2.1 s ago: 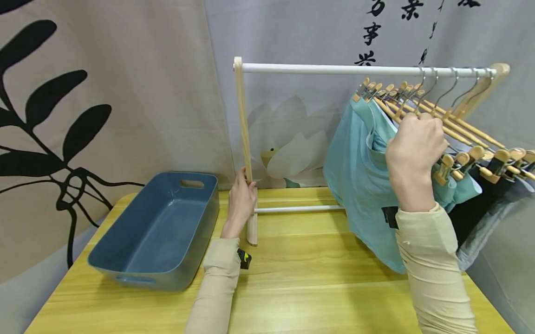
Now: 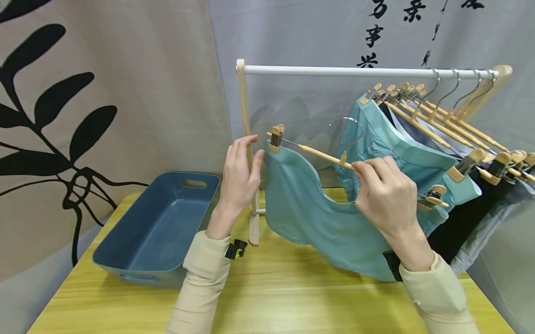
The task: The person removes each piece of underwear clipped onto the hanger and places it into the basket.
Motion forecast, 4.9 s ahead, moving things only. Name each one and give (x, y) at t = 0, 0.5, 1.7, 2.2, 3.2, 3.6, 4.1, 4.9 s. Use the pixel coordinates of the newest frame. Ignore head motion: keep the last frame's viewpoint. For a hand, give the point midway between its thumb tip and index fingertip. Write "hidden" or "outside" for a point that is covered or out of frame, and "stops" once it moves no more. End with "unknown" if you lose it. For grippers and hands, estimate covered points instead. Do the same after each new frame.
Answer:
wooden clip hanger: (343, 162) (326, 180) (318, 186) (316, 185) (313, 186) (313, 186) (311, 186) (303, 188)
teal underwear: (339, 223) (323, 236) (314, 241) (314, 241) (336, 264) (354, 276) (353, 276) (350, 276)
left hand: (254, 145) (255, 148) (244, 161) (242, 161) (240, 160) (241, 163) (248, 158) (281, 187)
right hand: (352, 165) (338, 183) (326, 189) (324, 190) (321, 190) (320, 189) (317, 188) (311, 192)

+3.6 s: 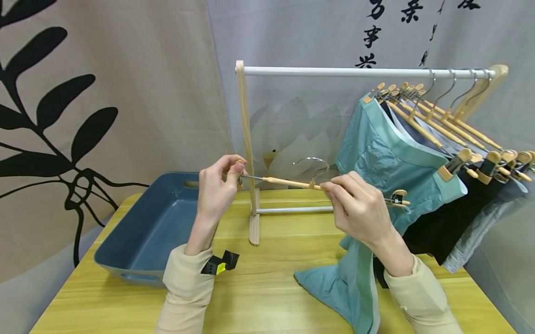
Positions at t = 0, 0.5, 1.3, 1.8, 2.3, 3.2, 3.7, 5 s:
wooden clip hanger: (312, 186) (310, 185) (303, 188) (290, 187) (280, 186) stops
teal underwear: (353, 274) (352, 274) (349, 274) (345, 271) (338, 266) (338, 267) (338, 267) (327, 272)
left hand: (241, 163) (248, 158) (280, 186) (263, 185) (256, 183) stops
right hand: (318, 188) (316, 187) (310, 191) (328, 186) (345, 189) (347, 191) (350, 191) (340, 178)

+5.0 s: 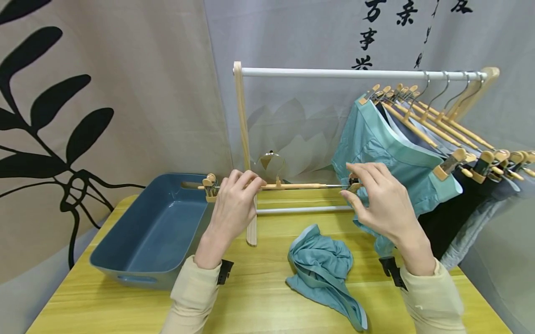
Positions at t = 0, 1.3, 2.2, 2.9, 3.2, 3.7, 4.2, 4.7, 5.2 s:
wooden clip hanger: (278, 186) (296, 186) (304, 181) (312, 178) (314, 178) (316, 175) (323, 169) (330, 161) (336, 154)
teal underwear: (324, 271) (324, 271) (329, 275) (285, 245) (232, 215) (166, 217) (173, 247) (163, 250) (163, 250)
left hand: (255, 187) (300, 217) (323, 268) (281, 231) (222, 199) (149, 207) (159, 216) (203, 195) (236, 176)
right hand: (337, 178) (322, 187) (329, 184) (337, 181) (338, 181) (340, 180) (347, 175) (354, 167) (360, 160)

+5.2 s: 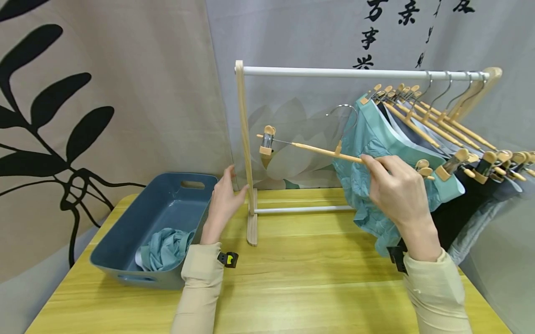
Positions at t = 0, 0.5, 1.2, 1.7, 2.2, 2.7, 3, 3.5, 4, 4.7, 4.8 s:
wooden clip hanger: (338, 154) (338, 147) (335, 126) (315, 109) (289, 110) (281, 117) (279, 119) (271, 115) stops
teal boxer briefs with pale waistband: (376, 158) (376, 158) (376, 158) (376, 158) (376, 158) (376, 158) (376, 158) (376, 158) (376, 158) (383, 176) (383, 175)
left hand: (237, 175) (247, 170) stops
right hand: (361, 160) (363, 153) (363, 132) (349, 116) (317, 119) (302, 118) (297, 120) (298, 129) (350, 112) (403, 122) (408, 126)

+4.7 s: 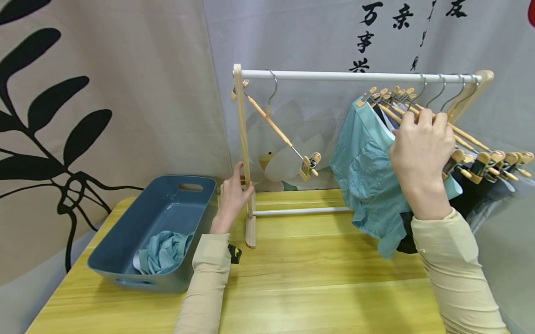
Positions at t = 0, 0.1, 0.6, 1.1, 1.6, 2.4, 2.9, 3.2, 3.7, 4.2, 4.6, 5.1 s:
wooden clip hanger: (405, 124) (405, 124) (402, 124) (403, 124) (398, 118) (387, 120) (377, 134) (369, 145) (358, 161) (347, 179) (337, 190) (333, 194)
teal boxer briefs with pale waistband: (380, 176) (380, 176) (381, 176) (382, 177) (375, 172) (365, 172) (356, 184) (348, 192) (338, 206) (330, 222) (324, 229) (322, 231)
left hand: (243, 173) (244, 173) (243, 173) (243, 173) (243, 173) (243, 173) (243, 173) (243, 173) (237, 164) (257, 160) (261, 162) (258, 174)
right hand: (399, 123) (403, 128) (412, 135) (412, 140) (409, 135) (398, 131) (385, 142) (379, 154) (368, 165) (356, 182) (347, 192) (343, 195)

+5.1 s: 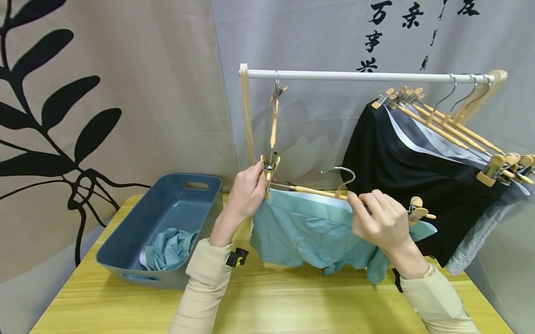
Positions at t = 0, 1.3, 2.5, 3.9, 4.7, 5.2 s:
wooden clip hanger: (338, 195) (335, 197) (329, 197) (314, 196) (306, 195) (307, 195)
teal boxer briefs with pale waistband: (326, 232) (323, 234) (353, 269) (349, 265) (345, 263) (344, 270)
left hand: (263, 174) (267, 175) (272, 174) (281, 193) (272, 194) (274, 193)
right hand: (349, 195) (346, 198) (340, 199) (352, 190) (362, 200) (363, 198)

